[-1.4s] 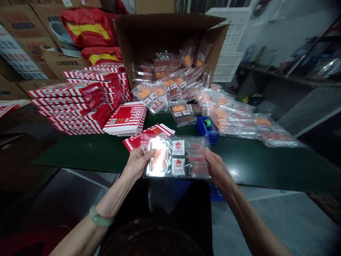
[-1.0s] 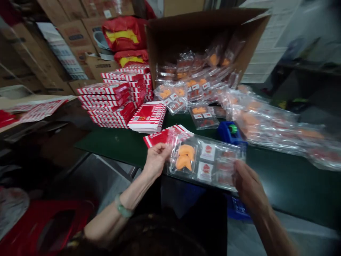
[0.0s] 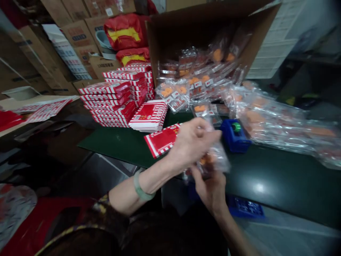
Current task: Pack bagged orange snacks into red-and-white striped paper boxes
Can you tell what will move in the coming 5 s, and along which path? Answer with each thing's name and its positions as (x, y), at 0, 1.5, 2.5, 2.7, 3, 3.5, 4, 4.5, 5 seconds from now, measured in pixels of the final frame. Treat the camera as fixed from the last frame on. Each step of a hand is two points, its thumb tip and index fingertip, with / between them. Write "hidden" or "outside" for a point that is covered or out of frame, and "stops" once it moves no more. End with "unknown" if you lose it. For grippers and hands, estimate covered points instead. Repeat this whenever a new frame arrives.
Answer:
clear bag of orange snacks: (209, 155) (204, 162) (190, 151) (186, 151) (185, 154) (181, 157) (173, 157) (171, 157) (205, 176)
left hand: (225, 130)/(212, 134) (190, 155)/(192, 150) (175, 146)/(169, 142) (173, 146)/(167, 141) (169, 148)/(164, 143) (165, 149)/(161, 142) (157, 150)/(152, 146) (154, 152)/(150, 147) (174, 156)/(178, 153)
right hand: (193, 169)/(202, 152) (234, 159)/(236, 169) (210, 159)/(216, 156) (201, 160)/(211, 155) (197, 158)/(206, 155) (197, 159)/(202, 156) (195, 158)/(198, 156) (198, 160)/(198, 157) (235, 195)/(231, 194)

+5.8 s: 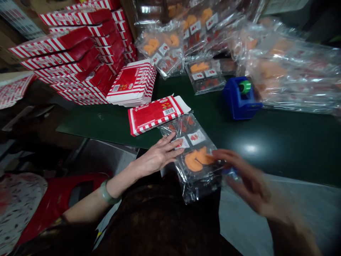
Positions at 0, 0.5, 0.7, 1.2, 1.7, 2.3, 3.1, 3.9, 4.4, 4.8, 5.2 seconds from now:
clear bag of orange snacks: (192, 153) (191, 152) (191, 154) (192, 151) (180, 151) (177, 147) (164, 143) (158, 142) (143, 137) (158, 137) (154, 140)
left hand: (176, 160)/(185, 150) (178, 159)/(184, 151) (180, 160)/(188, 152) (182, 158)/(188, 150) (176, 162)/(174, 158) (159, 142)/(174, 151) (155, 146)/(157, 146) (132, 155)/(132, 145) (122, 146)/(120, 139) (124, 153)/(123, 143) (105, 152)/(121, 143)
right hand: (222, 170)/(213, 154) (210, 148)/(214, 148) (207, 147)/(214, 147) (201, 145)/(208, 141) (191, 148)/(199, 144) (175, 170)/(183, 172) (151, 141)/(161, 146) (134, 158)/(133, 167) (161, 169)/(164, 166) (161, 150)/(171, 141) (161, 152)/(169, 145)

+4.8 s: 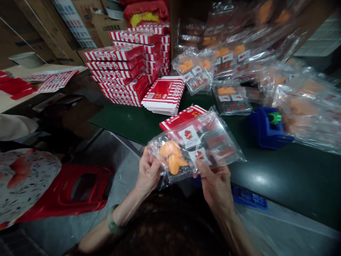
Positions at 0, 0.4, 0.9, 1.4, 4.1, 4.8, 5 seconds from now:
clear bag of orange snacks: (194, 148) (191, 150) (175, 167) (176, 168) outside stops
clear bag of orange snacks: hidden hidden hidden hidden (230, 92) (257, 137) (250, 130)
red-and-white striped paper box: (182, 118) (182, 118) (182, 118) (182, 118) (182, 118) (183, 142) (186, 144)
clear bag of orange snacks: hidden hidden hidden hidden hidden (255, 139) (250, 133)
left hand: (164, 155)/(158, 146) (145, 151)/(156, 145) (167, 159)/(167, 153) (166, 158)/(164, 152) (233, 88)/(229, 84) (197, 142)/(191, 124) (220, 128)/(211, 116)
right hand: (198, 161)/(205, 154) (195, 162)/(201, 158) (182, 164)/(185, 153) (186, 156)/(190, 149) (279, 156)/(276, 146) (278, 153)/(280, 150) (268, 148)/(267, 144)

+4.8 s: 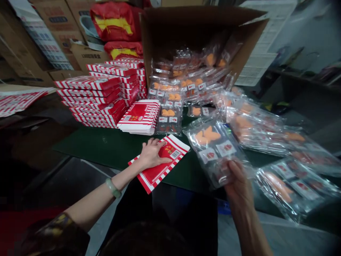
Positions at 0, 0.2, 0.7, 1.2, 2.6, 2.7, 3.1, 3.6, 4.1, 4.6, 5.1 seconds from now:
clear bag of orange snacks: (216, 149) (209, 144) (222, 167) (197, 151) (196, 185) (200, 186) (319, 133) (240, 51) (215, 81) (230, 77) (201, 96)
red-and-white striped paper box: (159, 161) (158, 164) (156, 163) (147, 165) (163, 137) (169, 136) (171, 144) (175, 148) (180, 153) (186, 151) (187, 149)
clear bag of orange snacks: (215, 151) (213, 146) (222, 173) (172, 120) stops
left hand: (171, 159)/(166, 142) (185, 146)/(179, 135) (189, 160)/(180, 142) (152, 158)/(145, 150) (150, 142)/(149, 136) (156, 141)/(155, 133) (157, 143)/(155, 132) (160, 146)/(164, 132) (141, 133)/(154, 127) (162, 124)/(170, 134) (169, 128)/(167, 127)
right hand: (229, 162)/(232, 158) (221, 158)/(222, 155) (238, 178)/(240, 178) (212, 156)/(241, 155) (182, 198)/(176, 189) (199, 198)/(190, 187) outside unknown

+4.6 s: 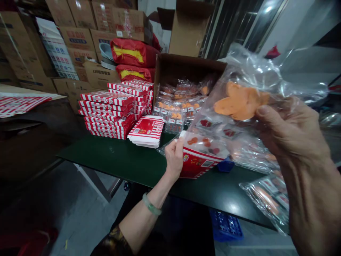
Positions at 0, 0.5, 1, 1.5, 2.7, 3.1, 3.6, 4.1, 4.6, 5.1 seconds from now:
clear bag of orange snacks: (232, 114) (211, 121) (209, 130) (192, 140) (193, 149) (192, 148) (193, 151) hidden hidden hidden
red-and-white striped paper box: (198, 161) (197, 160) (199, 161) (194, 162) (189, 157) (191, 158) (193, 162) (193, 160) (193, 164) (194, 164)
left hand: (180, 138)/(184, 147) (183, 142)/(181, 141) (183, 141)/(183, 139) (180, 135)/(173, 135) (177, 138)/(178, 142) (182, 142)/(175, 133) (181, 141)/(181, 138) (185, 143)/(184, 142) (190, 147)/(190, 149) (183, 163)/(192, 157)
right hand: (255, 109)/(261, 103) (225, 121)/(227, 109) (232, 126)/(232, 120) (207, 141)/(200, 137) (228, 154)/(236, 150) (208, 153)/(213, 145) (213, 151)/(214, 144) (206, 153)/(206, 151) (208, 155)/(205, 156) (210, 171)/(208, 161)

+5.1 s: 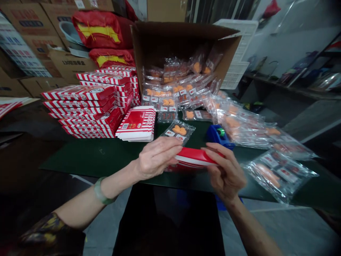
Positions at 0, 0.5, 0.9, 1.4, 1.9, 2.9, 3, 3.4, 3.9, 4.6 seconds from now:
red-and-white striped paper box: (191, 159) (187, 154) (189, 148) (186, 148) (186, 148) (190, 147) (190, 147) (193, 146) (179, 144) (177, 144)
left hand: (177, 160)/(187, 153) (176, 144)/(183, 138) (180, 145)/(176, 129) (179, 140)/(180, 133) (179, 139)/(172, 129) (184, 143)/(179, 138) (185, 141)/(183, 136) (190, 146)/(185, 137) (174, 147)/(174, 139) (172, 144)/(171, 138)
right hand: (210, 164)/(206, 153) (208, 147)/(206, 139) (207, 144)/(211, 133) (200, 139)/(199, 135) (187, 139)/(175, 133) (209, 140)/(202, 132) (210, 140)/(203, 136) (204, 143)/(200, 137) (235, 136)/(236, 141) (233, 143)/(232, 143)

